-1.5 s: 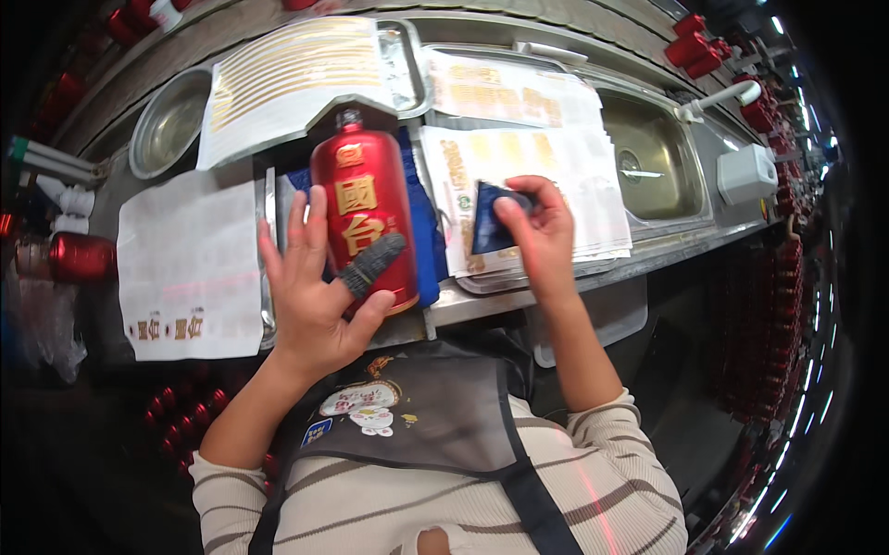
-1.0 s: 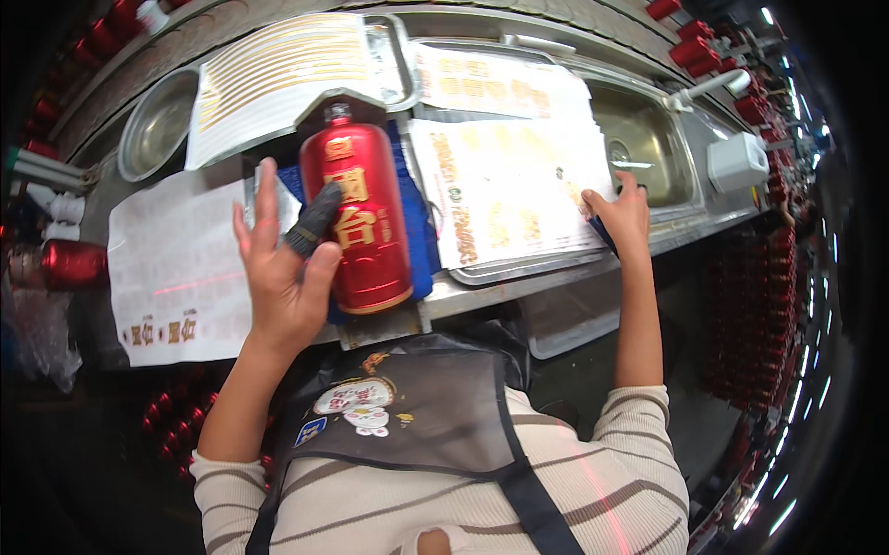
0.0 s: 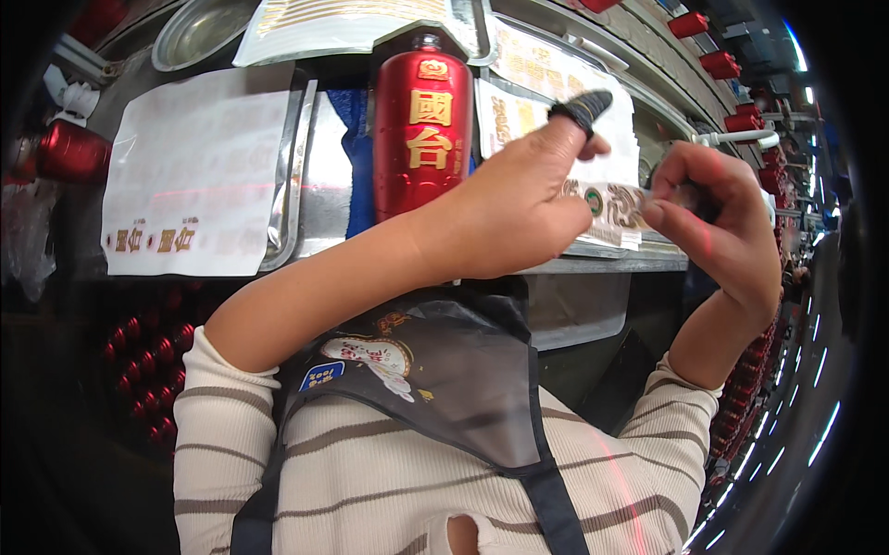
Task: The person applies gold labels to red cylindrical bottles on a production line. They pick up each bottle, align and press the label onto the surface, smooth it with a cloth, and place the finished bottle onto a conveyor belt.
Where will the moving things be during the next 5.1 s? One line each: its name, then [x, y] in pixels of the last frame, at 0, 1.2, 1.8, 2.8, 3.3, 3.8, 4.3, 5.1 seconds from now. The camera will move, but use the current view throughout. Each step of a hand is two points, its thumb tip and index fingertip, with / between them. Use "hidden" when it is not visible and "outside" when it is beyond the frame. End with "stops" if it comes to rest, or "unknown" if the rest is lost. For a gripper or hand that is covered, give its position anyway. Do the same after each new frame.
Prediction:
dark blue scraper card: hidden [522, 260] [519, 262] [509, 248] [491, 259] [494, 261] [498, 262] [502, 272]
wide gold label with green emblem: [608, 205] [423, 202] stops
left hand: [571, 198]/[587, 153] [354, 192]/[344, 179] [360, 189]/[348, 180] [352, 172]/[337, 128] [403, 188]/[381, 131] [415, 190]/[390, 142] [405, 191]/[380, 140] [391, 212]/[375, 146]
right hand: [648, 214]/[669, 205] [487, 197]/[496, 201] [481, 197]/[488, 200] [495, 177]/[496, 163] [452, 188]/[470, 153] [447, 191]/[469, 155] [454, 195]/[471, 153] [474, 208]/[471, 156]

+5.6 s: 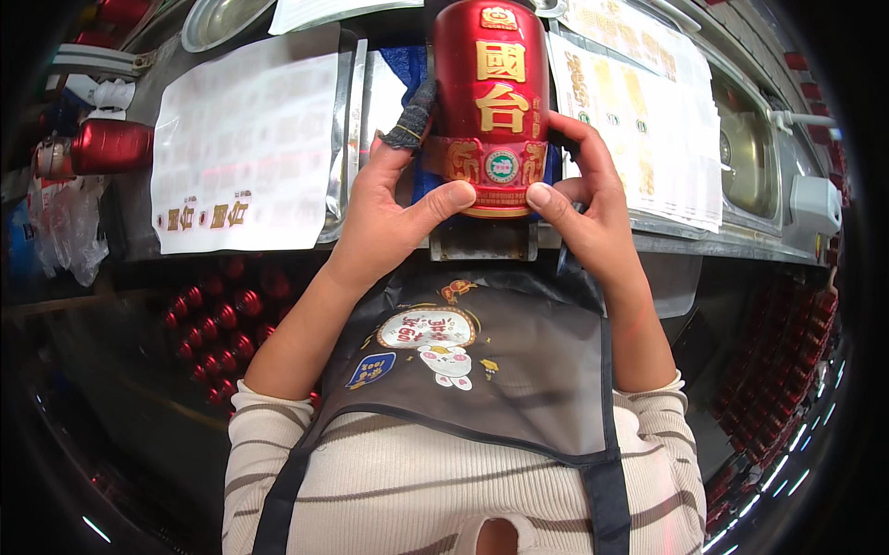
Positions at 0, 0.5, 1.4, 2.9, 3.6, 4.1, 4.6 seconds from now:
red bottle with gold lettering: [490, 104] [490, 95] [497, 109] [496, 103] [501, 90] [512, 86] [503, 102]
dark blue scraper card: [564, 259] [497, 186] [581, 185] [576, 252] [497, 214] [491, 172] [599, 136]
wide gold label with green emblem: [500, 166] [468, 151] [513, 168] [501, 158] [503, 156] [514, 143] [520, 160]
left hand: [475, 191]/[447, 112] [468, 189]/[446, 119] [475, 187]/[451, 112] [505, 218]/[459, 104] [478, 154]/[464, 113] [404, 133]/[415, 90] [518, 207]/[502, 90]
right hand: [535, 182]/[550, 119] [510, 185]/[536, 146] [578, 187]/[599, 170] [573, 245]/[561, 212] [501, 202]/[494, 171] [489, 236]/[459, 213] [577, 149]/[589, 129]

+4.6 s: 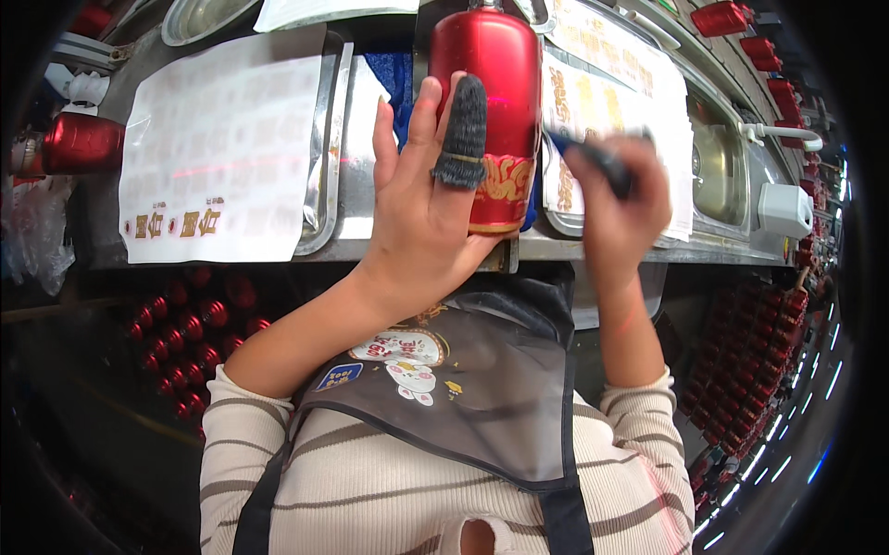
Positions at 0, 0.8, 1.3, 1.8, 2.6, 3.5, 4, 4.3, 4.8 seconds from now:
red bottle with gold lettering: [486, 118] [464, 121] [465, 118] [463, 120] [462, 121] [482, 116] [480, 115] [473, 114] [473, 119]
dark blue scraper card: [581, 155] [546, 186] [555, 215] [572, 204] [547, 194] [511, 243] [539, 213] [527, 199] [535, 237]
wide gold label with green emblem: [503, 178] [463, 191] [468, 187] [466, 185] [462, 184] [485, 181] [489, 176] [465, 177] [473, 185]
left hand: [495, 222]/[490, 107] [468, 235]/[430, 118] [478, 243]/[409, 105] [467, 248]/[407, 112] [470, 226]/[426, 129] [449, 217]/[454, 155] [483, 223]/[487, 111] [479, 229]/[423, 100] [461, 179]/[425, 120]
right hand: [558, 167]/[572, 148] [543, 193]/[559, 168] [556, 175]/[550, 165] [582, 162]/[571, 156] [539, 184]/[558, 168] [513, 266]/[502, 251] [518, 243]/[509, 219] [512, 241]/[512, 223] [530, 178]/[542, 162]

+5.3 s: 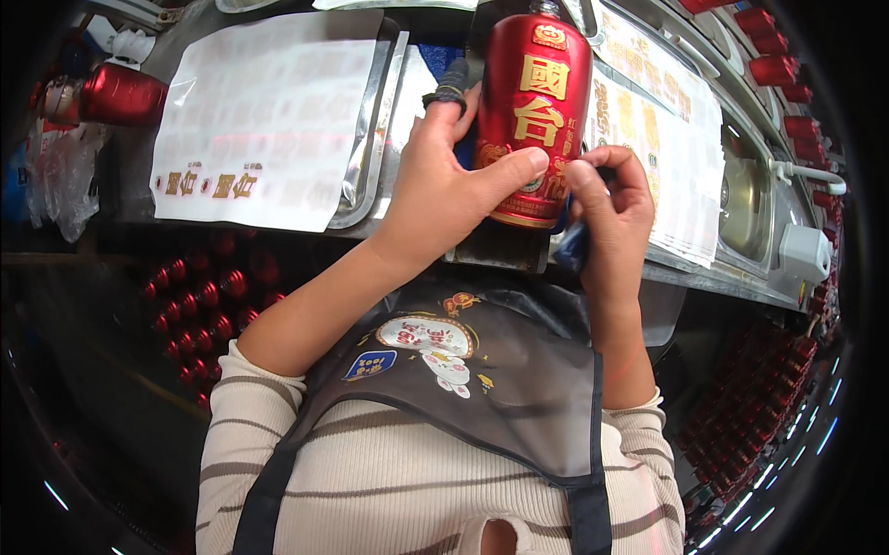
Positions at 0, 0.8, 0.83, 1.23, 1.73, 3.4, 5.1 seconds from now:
red bottle with gold lettering: [533, 118] [531, 117] [533, 114] [578, 111] [372, 201] hidden hidden
dark blue scraper card: [571, 247] [612, 232] [616, 240] hidden hidden hidden hidden
wide gold label with green emblem: [531, 178] [531, 173] [536, 170] [581, 132] [457, 296] hidden hidden
plain red bottle: [122, 96] [122, 96] [122, 96] [122, 96] [122, 96] [122, 96] [524, 135]
left hand: [541, 159]/[497, 110] [451, 5]/[461, 4] outside outside/[593, 2] [204, 165]/[226, 114] [144, 236]/[117, 248] [567, 94]/[496, 51]
right hand: [572, 166]/[588, 163] [620, 200]/[619, 187] [615, 199]/[613, 187] [545, 181]/[604, 106] [485, 285]/[468, 118] [472, 239]/[461, 163] [510, 225]/[563, 140]

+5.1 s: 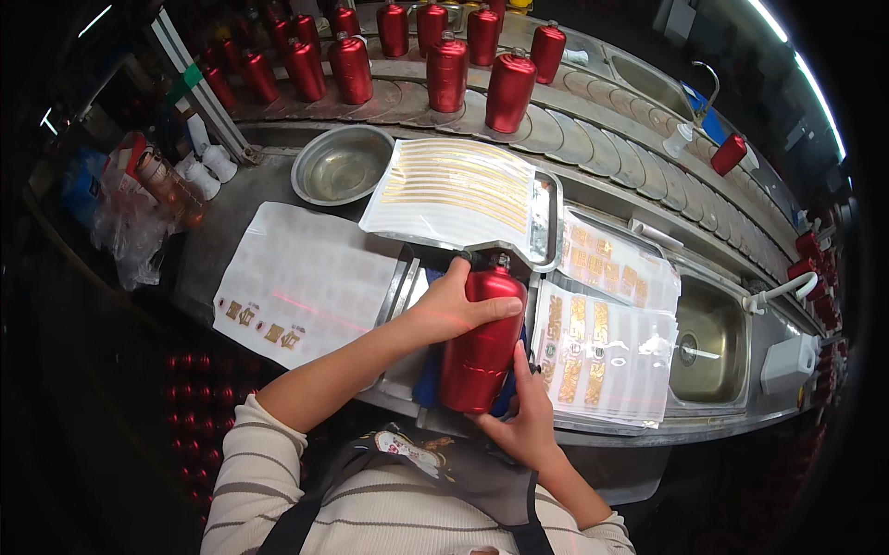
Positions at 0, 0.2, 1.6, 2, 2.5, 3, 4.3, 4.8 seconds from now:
dark blue scraper card: hidden [542, 455] hidden hidden hidden [565, 417] [647, 337] [540, 464]
plain red bottle: [350, 69] [350, 69] [524, 93] [528, 88] [221, 174] [218, 190] stops
thin gold strip label: hidden hidden hidden hidden hidden hidden [560, 258] [491, 399]
left hand: [517, 304]/[479, 271] [488, 221]/[454, 224] [534, 54]/[519, 58] [522, 44]/[512, 49] [217, 128]/[204, 138] [269, 157]/[250, 167] [521, 252]/[521, 203] [459, 395]/[451, 350]
right hand: [480, 408]/[523, 340] [523, 403]/[550, 341] [562, 363]/[577, 334] [565, 365]/[580, 333] [581, 364]/[590, 332] [562, 354]/[576, 319] [590, 269]/[589, 284] [521, 402]/[528, 411]

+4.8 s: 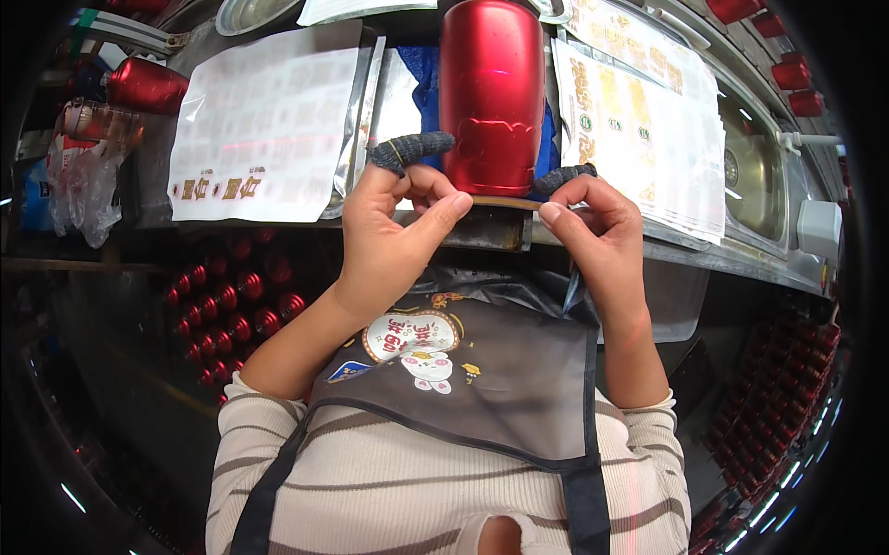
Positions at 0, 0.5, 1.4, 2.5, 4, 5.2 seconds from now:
dark blue scraper card: [572, 289] [572, 287] [551, 278] stops
plain red bottle: [490, 94] [490, 94] [484, 113] [486, 106] stops
thin gold strip label: [506, 203] [511, 198] [498, 197] [507, 194] [486, 195] [481, 195]
left hand: [463, 201]/[443, 144] [471, 191]/[452, 138] [461, 190]/[432, 140] [447, 232]/[462, 198] [462, 204]/[460, 148] [443, 226]/[433, 182]
right hand: [544, 206]/[553, 217] [548, 206]/[553, 212] [527, 197]/[540, 209] [535, 199]/[539, 202] stops

